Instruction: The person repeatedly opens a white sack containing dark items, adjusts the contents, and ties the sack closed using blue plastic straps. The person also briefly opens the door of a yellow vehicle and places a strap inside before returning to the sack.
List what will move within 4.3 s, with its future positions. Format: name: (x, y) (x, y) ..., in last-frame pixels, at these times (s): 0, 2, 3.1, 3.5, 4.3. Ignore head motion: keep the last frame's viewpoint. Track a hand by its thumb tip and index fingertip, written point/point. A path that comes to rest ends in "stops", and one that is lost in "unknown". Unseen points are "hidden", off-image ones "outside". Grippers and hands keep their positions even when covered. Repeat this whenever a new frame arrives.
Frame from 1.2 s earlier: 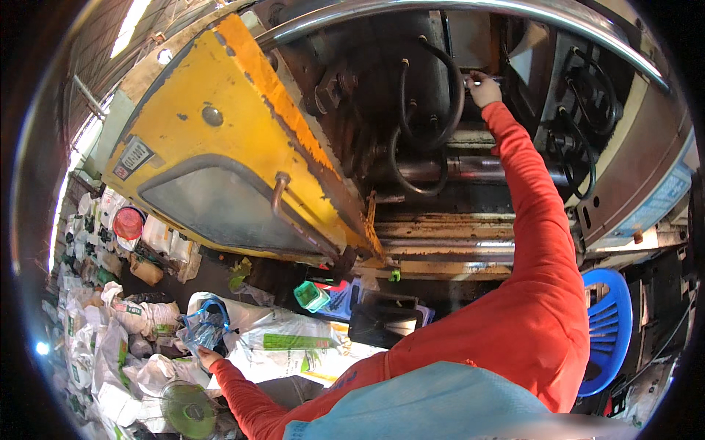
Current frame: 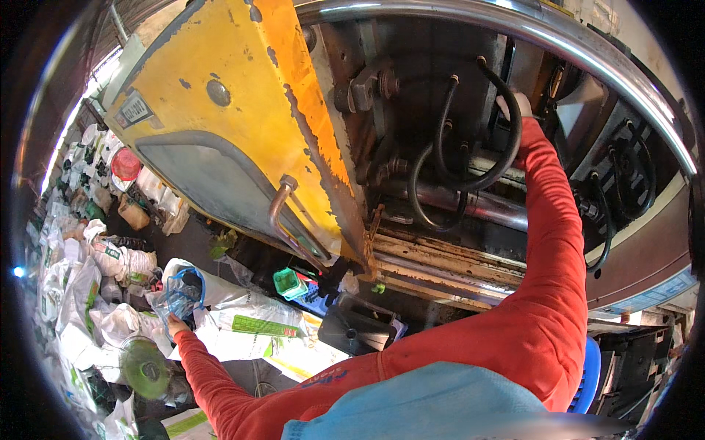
yellow sliding machine door with window: (226, 154) (226, 154) (334, 205) (436, 206) (454, 236)
white sack of plastic-wrapped dark parts: (233, 313) hidden (225, 319) (226, 318) (213, 332)
blue plastic strap: (185, 291) hidden (186, 283) (185, 281) (211, 290)
right hand: (498, 97)/(505, 95) (341, 384)/(340, 376) (498, 272)/(491, 271) (595, 279)/(589, 287) (490, 352)/(493, 350)

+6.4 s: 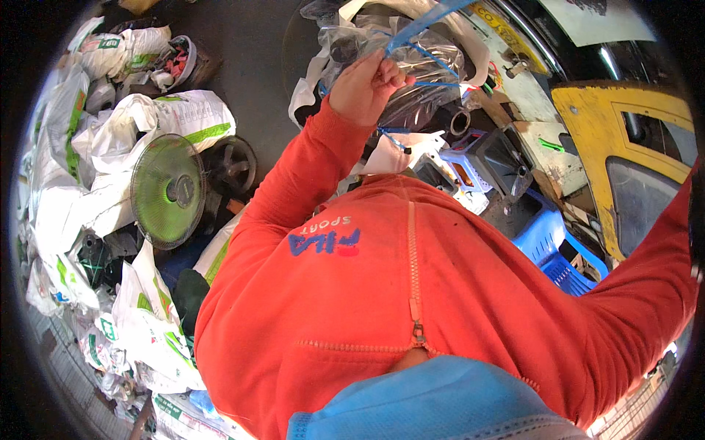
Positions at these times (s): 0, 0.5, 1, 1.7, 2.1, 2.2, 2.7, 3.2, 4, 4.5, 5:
white sack of plastic-wrapped dark parts: (391, 88) (405, 76) (408, 72) (423, 48) (406, 67) (403, 73) (418, 57) (429, 42) (392, 86) (414, 59) (425, 53)
blue plastic strap: (419, 27) (372, 12) outside outside (425, 23) (415, 30) (414, 16) outside (406, 58) (412, 6) (412, 4)
small dark-handled knife: hidden hidden hidden (466, 79) (460, 34) (452, 20) (439, 15) (464, 10) (452, 14) (430, 13) (422, 15)
left hand: (378, 53)/(380, 72) (350, 55)/(352, 71) (335, 40)/(338, 51) (384, 5)/(383, 19) (422, 16)/(413, 32) (399, 24)/(404, 32) (414, 10)/(412, 27) (432, 1)/(411, 2) (437, 7)/(426, 25) (415, 15)/(414, 24) (419, 15)/(412, 18)

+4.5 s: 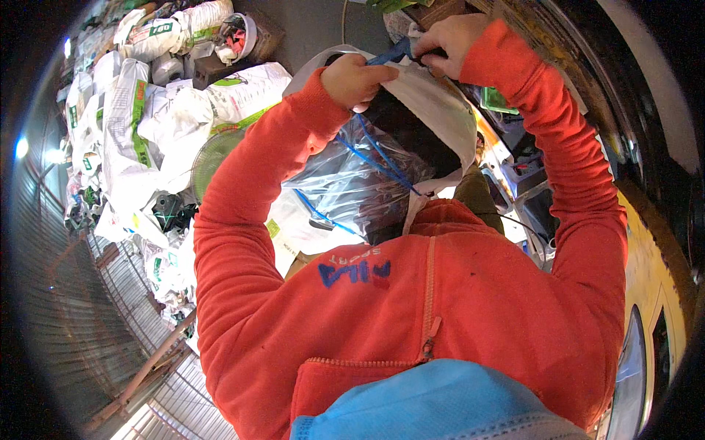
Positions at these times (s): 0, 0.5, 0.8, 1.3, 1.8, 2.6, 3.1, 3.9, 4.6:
white sack of plastic-wrapped dark parts: (372, 154) (381, 152) (384, 150) (390, 153) (393, 148) (348, 170) (385, 144) (407, 142) (399, 135)
blue plastic strap: (388, 56) (383, 57) (389, 50) (373, 65) (337, 76) (471, 118) (415, 27) (504, 101) (493, 74)
small dark-handled knife: (427, 55) (412, 61) (424, 69) (546, 130) (540, 98) hidden hidden hidden hidden
left hand: (391, 73)/(390, 86) (395, 73)/(380, 84) (394, 70)/(375, 81) (358, 80)/(343, 107) (307, 110)/(308, 136) (342, 80)/(344, 70) (425, 32)/(414, 0) (431, 25)/(417, 13) (427, 22)/(412, 11)
right hand: (430, 59)/(420, 48) (416, 64)/(404, 57) (425, 76)/(410, 68) (542, 126)/(544, 110) (542, 106)/(544, 93) (656, 346)/(668, 335) (417, 74)/(421, 57) (440, 35)/(433, 12) (434, 37)/(419, 15)

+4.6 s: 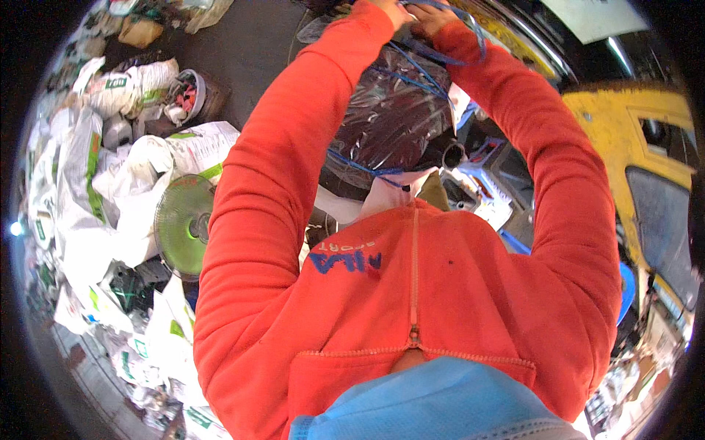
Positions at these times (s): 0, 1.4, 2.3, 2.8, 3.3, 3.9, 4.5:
white sack of plastic-wrapped dark parts: (391, 115) (415, 122) (408, 121) (411, 113) (416, 121) (409, 121) (409, 122)
blue plastic strap: (457, 44) (481, 33) (480, 43) (478, 37) (476, 42) stops
left hand: (409, 12)/(392, 10) (422, 11)/(411, 12) (405, 16)/(403, 15) (406, 18)/(402, 18) (416, 16)/(413, 12) (407, 20)/(403, 20) (403, 19)/(400, 18)
right hand: (410, 27)/(397, 13) (422, 23)/(422, 18) (426, 39)/(414, 19) (425, 32)/(426, 8) (425, 34)/(421, 18) (423, 31)/(415, 20) (425, 35)/(409, 18)

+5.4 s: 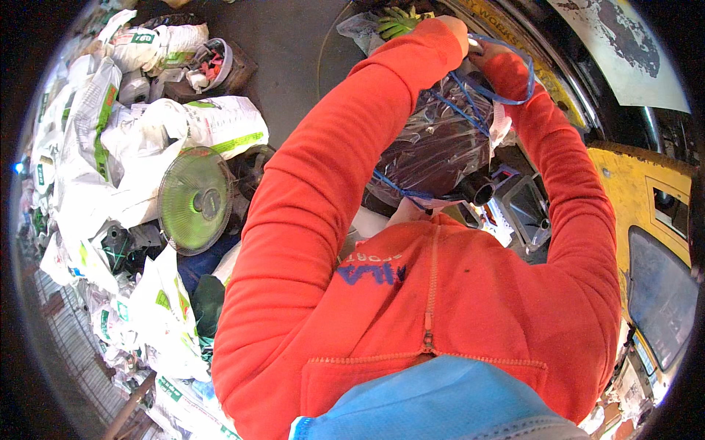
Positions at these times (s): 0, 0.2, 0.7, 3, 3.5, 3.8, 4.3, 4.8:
white sack of plastic-wrapped dark parts: (435, 143) (436, 140) (432, 144) (410, 133) (408, 132) (377, 125) (376, 136) (388, 151)
blue plastic strap: (509, 84) (507, 84) (512, 82) (478, 7) (430, 60) (411, 104) (344, 153) (358, 190)
left hand: (459, 42)/(452, 40) (459, 44)/(454, 41) (459, 43)/(454, 42) (413, 13)/(402, 39) (374, 41)/(363, 85) (357, 87)/(360, 128) (269, 166)/(292, 189) (313, 196)/(310, 210)

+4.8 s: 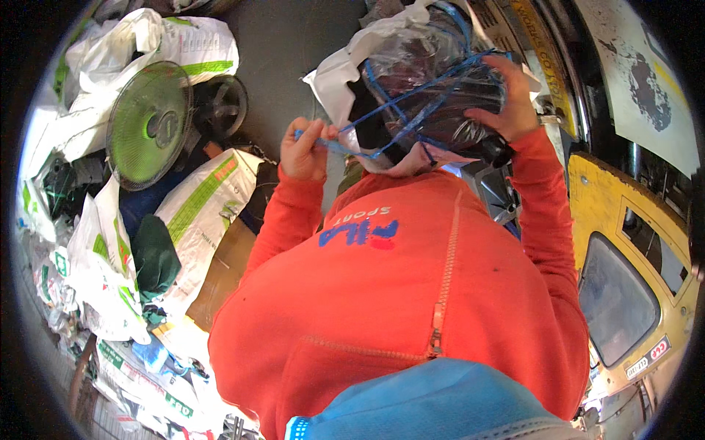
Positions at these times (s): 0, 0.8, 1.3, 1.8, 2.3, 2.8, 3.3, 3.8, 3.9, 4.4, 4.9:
white sack of plastic-wrapped dark parts: (419, 93) (399, 113) (426, 114) (405, 150) (392, 151) (391, 149) (397, 145) (433, 96) (419, 100) (420, 96) (420, 151)
blue plastic strap: (369, 126) (357, 137) (373, 125) (389, 144) (403, 139) (407, 137) (398, 140) (353, 96) (336, 105) (349, 141) (441, 146)
small dark-handled knife: hidden (494, 97) (546, 173) (368, 211) (351, 178) (356, 165) (346, 196) (500, 115) (498, 104) hidden hidden
left hand: (314, 123)/(307, 139) (313, 154)/(301, 154) (323, 164)/(361, 128) (352, 143)/(356, 133) (361, 131)/(360, 118) (367, 130)/(370, 118) (364, 135)/(366, 123) (303, 131)/(307, 138) (293, 138)/(292, 142) (281, 159)/(283, 171) (350, 119)/(363, 104)
right hand: (477, 101)/(498, 58) (495, 104)/(500, 105) (557, 173)/(547, 163) (370, 187)/(361, 190) (363, 154)/(352, 157) (367, 137)/(357, 140) (350, 173)/(338, 178) (491, 122)/(497, 116) (491, 113)/(497, 108) (526, 96)/(536, 96) (524, 204)/(521, 187)

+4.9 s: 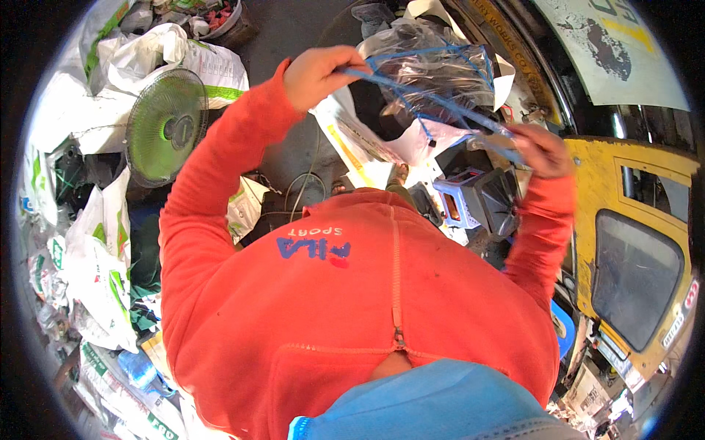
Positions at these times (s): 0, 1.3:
white sack of plastic-wrapped dark parts: (413, 104) (386, 116)
blue plastic strap: (430, 97) (367, 62)
left hand: (353, 78)/(364, 69) (360, 50)/(357, 81)
right hand: (516, 147)/(509, 134) (401, 140)/(397, 129)

